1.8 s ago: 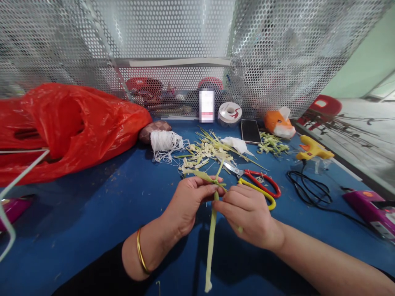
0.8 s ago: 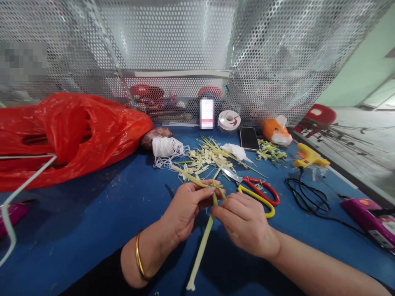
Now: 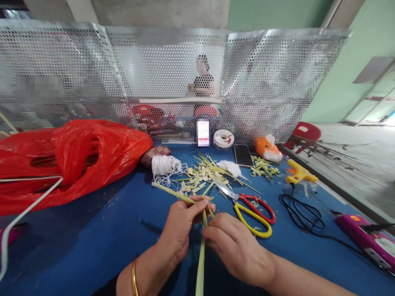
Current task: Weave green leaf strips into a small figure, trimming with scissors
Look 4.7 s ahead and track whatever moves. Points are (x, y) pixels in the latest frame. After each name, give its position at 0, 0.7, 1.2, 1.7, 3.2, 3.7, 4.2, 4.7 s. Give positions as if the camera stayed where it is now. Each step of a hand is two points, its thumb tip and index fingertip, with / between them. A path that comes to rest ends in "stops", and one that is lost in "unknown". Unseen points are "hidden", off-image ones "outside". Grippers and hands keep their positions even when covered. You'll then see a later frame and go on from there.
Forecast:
woven green leaf strips: (204, 210) (204, 211) (203, 208) (208, 214) (214, 221) (217, 224) (217, 225) (213, 216)
left hand: (211, 200)/(209, 200) (216, 205)/(211, 207) (214, 204)/(212, 206) (216, 207)/(217, 215) (227, 236)/(223, 245) (232, 240)/(225, 253) (228, 227)/(224, 242) (219, 212)/(215, 220)
right hand: (212, 239)/(204, 234) (220, 216)/(223, 231) (219, 216)/(222, 230) (220, 205)/(213, 204) (213, 218)/(219, 223) (218, 219)/(221, 226) (218, 208)/(216, 213) (218, 218)/(219, 216)

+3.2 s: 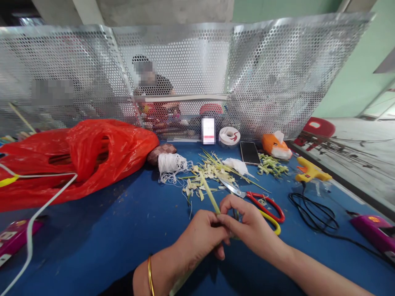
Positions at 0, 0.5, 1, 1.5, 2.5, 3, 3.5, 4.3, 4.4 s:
woven green leaf strips: (220, 218) (223, 221) (224, 221) (219, 213) (216, 201) (219, 205) (216, 203) (233, 225) (232, 225)
left hand: (233, 232)/(229, 241) (239, 236)/(232, 249) (235, 224)/(231, 239) (225, 208)/(221, 217) (220, 202)/(219, 199) (225, 207)/(221, 200) (221, 208)/(221, 201) (239, 230)/(235, 244) (239, 231)/(234, 246)
right hand: (220, 215)/(225, 220) (225, 215)/(228, 223) (224, 204)/(222, 210) (225, 215)/(226, 212) (229, 206)/(230, 216) (213, 220)/(225, 236) (219, 225)/(228, 240) (224, 214)/(231, 222) (225, 211)/(233, 221)

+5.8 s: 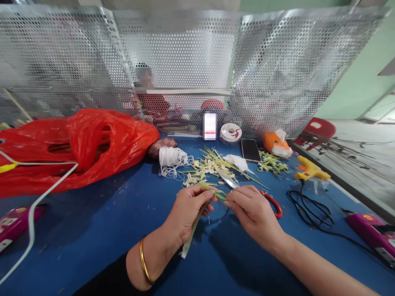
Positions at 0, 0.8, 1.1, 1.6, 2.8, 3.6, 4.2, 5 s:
woven green leaf strips: (214, 194) (213, 200) (228, 229) (227, 221) (213, 205) (215, 201) stops
left hand: (218, 192)/(217, 194) (218, 190)/(225, 197) (243, 245)/(247, 255) (238, 229)/(238, 240) (217, 193)/(222, 197) (219, 190)/(226, 196) (217, 187)/(222, 193) (214, 190)/(225, 197)
right hand: (226, 201)/(228, 211) (230, 203)/(233, 215) (223, 209)/(219, 209) (222, 211)/(218, 198) (217, 229)/(209, 228) (231, 198)/(229, 203) (229, 202)/(230, 212) (224, 196)/(229, 206)

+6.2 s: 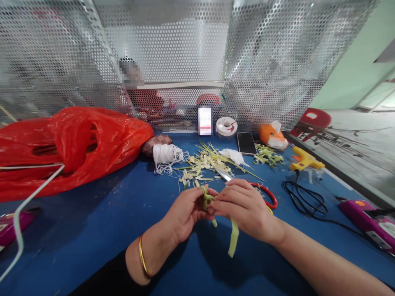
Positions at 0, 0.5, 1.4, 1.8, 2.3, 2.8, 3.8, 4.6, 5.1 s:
woven green leaf strips: (207, 198) (218, 209) (212, 199) (212, 198) (217, 204) stops
left hand: (208, 188)/(216, 194) (225, 200)/(230, 216) (217, 194)/(217, 199) (216, 193)/(216, 198) (226, 205)/(223, 213) (223, 198)/(211, 203) (221, 194)/(218, 199) (218, 194)/(220, 195) (220, 195)/(223, 200)
right hand: (218, 209)/(213, 209) (218, 191)/(223, 202) (219, 204)/(216, 200) (222, 196)/(221, 196) (228, 205)/(225, 207) (226, 196)/(220, 199) (222, 199)/(217, 200) (222, 197)/(222, 202) (237, 179)/(228, 183)

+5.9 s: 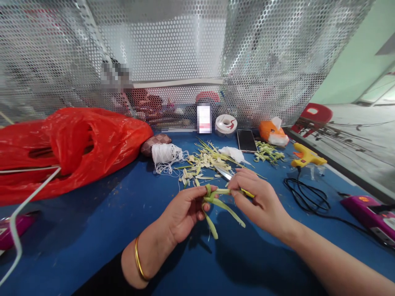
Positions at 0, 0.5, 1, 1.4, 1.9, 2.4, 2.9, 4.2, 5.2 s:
woven green leaf strips: (209, 197) (213, 196) (217, 199) (214, 197) (210, 192) (214, 202) (211, 196) (231, 232) (235, 236)
left hand: (208, 190)/(215, 189) (208, 190)/(216, 191) (221, 193)/(223, 198) (214, 185)/(218, 192) (210, 184)/(217, 188) (217, 190)/(222, 198) (210, 185)/(220, 188) (235, 220)/(245, 232) (241, 222)/(249, 242)
right hand: (234, 189)/(233, 199) (227, 190)/(226, 195) (223, 191)/(223, 195) (227, 190)/(218, 190) (224, 189)/(223, 185) (224, 193)/(220, 196) (227, 186)/(225, 184) (217, 205)/(218, 211) (221, 187)/(221, 189)

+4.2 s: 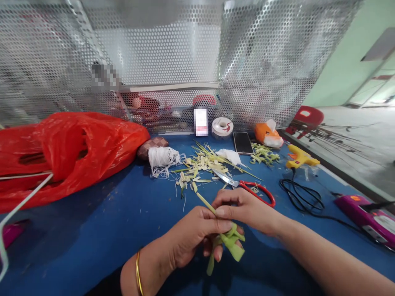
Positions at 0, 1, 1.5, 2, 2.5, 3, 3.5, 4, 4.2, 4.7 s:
woven green leaf strips: (229, 236) (233, 240) (210, 202) (219, 205) (219, 203) stops
left hand: (232, 224)/(243, 235) (239, 225)/(247, 245) (210, 187)/(219, 200) (217, 195)/(224, 211) (218, 195)/(223, 206) (217, 197)/(220, 198) (214, 192)/(215, 195) (209, 185)/(211, 193) (210, 185)/(213, 195) (213, 190)/(216, 196)
right hand: (214, 209)/(215, 215) (218, 190)/(219, 192) (220, 200)/(214, 188) (229, 181)/(231, 191) (226, 182)/(229, 195) (218, 188)/(223, 201) (218, 187)/(222, 198) (223, 184)/(227, 195) (227, 181)/(230, 192) (228, 182)/(231, 194)

